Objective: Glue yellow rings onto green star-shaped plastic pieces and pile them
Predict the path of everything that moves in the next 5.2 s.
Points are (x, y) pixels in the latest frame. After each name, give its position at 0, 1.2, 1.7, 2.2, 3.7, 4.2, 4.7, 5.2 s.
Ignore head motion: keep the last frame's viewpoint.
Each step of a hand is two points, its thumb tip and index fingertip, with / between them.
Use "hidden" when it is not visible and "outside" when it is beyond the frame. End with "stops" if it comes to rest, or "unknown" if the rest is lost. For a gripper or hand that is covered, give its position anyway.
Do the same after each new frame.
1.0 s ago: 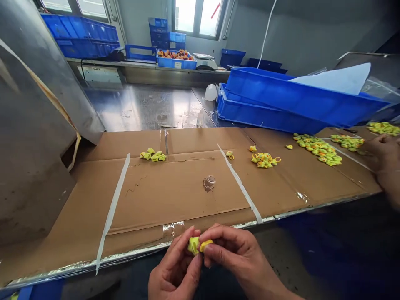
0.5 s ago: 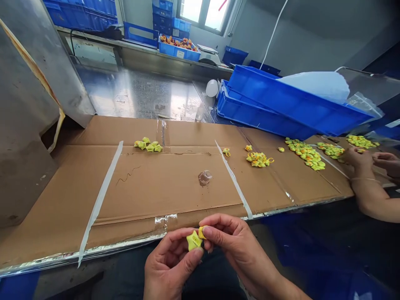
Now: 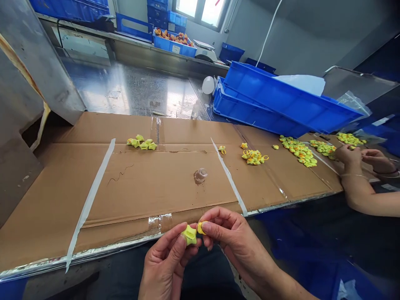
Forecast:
green plastic star: (189, 235) (191, 237) (184, 225) (184, 228) (184, 228) (190, 225) stops
yellow plastic ring: (201, 227) (202, 232) (218, 189) (209, 169) (209, 170) (211, 166) (206, 168) (207, 169)
left hand: (191, 235)/(186, 225) (194, 235)/(192, 226) (189, 226)/(182, 217) (187, 229)/(184, 220) (187, 230)/(184, 218) (194, 224)/(190, 217) stops
right hand: (202, 223)/(201, 223) (203, 228)/(200, 226) (218, 184)/(218, 184) (209, 167)/(209, 168) (209, 166)/(209, 167) (211, 161)/(212, 162) (206, 166)/(205, 167) (207, 166)/(207, 168)

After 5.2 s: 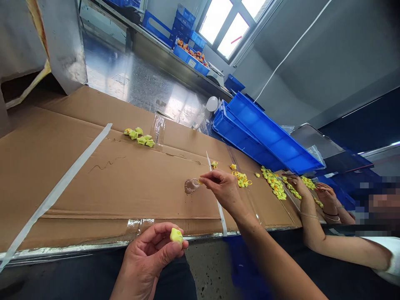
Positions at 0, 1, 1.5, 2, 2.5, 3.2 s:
green plastic star: (177, 237) (181, 245) (181, 246) (181, 250) (180, 256) (184, 266)
yellow plastic ring: (200, 180) (192, 232) (188, 234) (186, 242) (184, 248) (185, 250)
left hand: (185, 237)/(178, 229) (190, 251)/(182, 230) (189, 249)/(182, 231) (189, 255)/(183, 240) (184, 260)/(182, 238) (180, 265)/(189, 248)
right hand: (202, 177)/(200, 179) (191, 228)/(193, 224) (189, 232)/(189, 228) (187, 240)/(186, 242) (211, 240)/(204, 222) (214, 251)/(207, 241)

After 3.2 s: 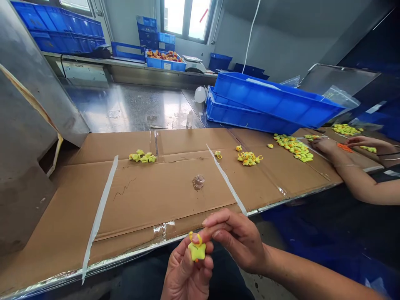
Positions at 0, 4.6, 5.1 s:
green plastic star: hidden (139, 157) (159, 185)
left hand: (194, 251)/(197, 237) (147, 140)/(144, 137) unknown

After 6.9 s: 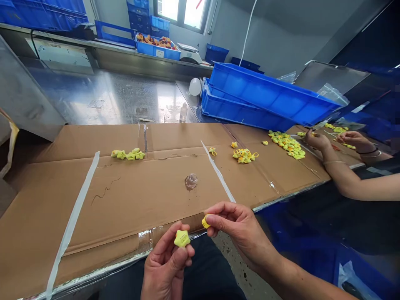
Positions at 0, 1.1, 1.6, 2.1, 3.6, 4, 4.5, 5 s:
yellow plastic ring: (206, 222) (197, 177) (193, 176) (192, 177) (196, 175) (197, 177) (201, 211) (186, 235)
left hand: (189, 244)/(178, 225) (182, 243)/(173, 229) (175, 242)/(175, 231) (178, 243)/(176, 232) (182, 234)/(181, 225) (182, 235)/(181, 227) (189, 239)/(183, 226) (189, 248)/(182, 231)
right hand: (204, 217)/(204, 216) (198, 173)/(195, 175) (194, 173)/(192, 176) (193, 174)/(191, 177) (196, 173)/(197, 174) (197, 174)/(198, 176) (201, 207)/(201, 205) (184, 233)/(185, 231)

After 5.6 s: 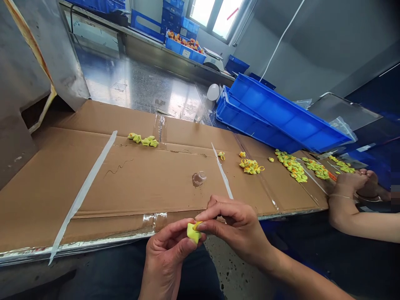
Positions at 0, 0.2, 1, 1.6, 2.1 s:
green plastic star: (193, 233) (194, 236) (193, 249) (195, 260) (194, 264)
yellow plastic ring: (198, 225) (197, 229) (195, 237) (196, 246) (194, 248)
left hand: (198, 236)/(191, 220) (198, 238)/(193, 223) (199, 250)/(196, 233) (197, 263)/(203, 244) (191, 262)/(199, 248)
right hand: (197, 223)/(195, 224) (199, 227)/(196, 229) (221, 225)/(211, 222) (231, 249)/(216, 251) (224, 248)/(216, 250)

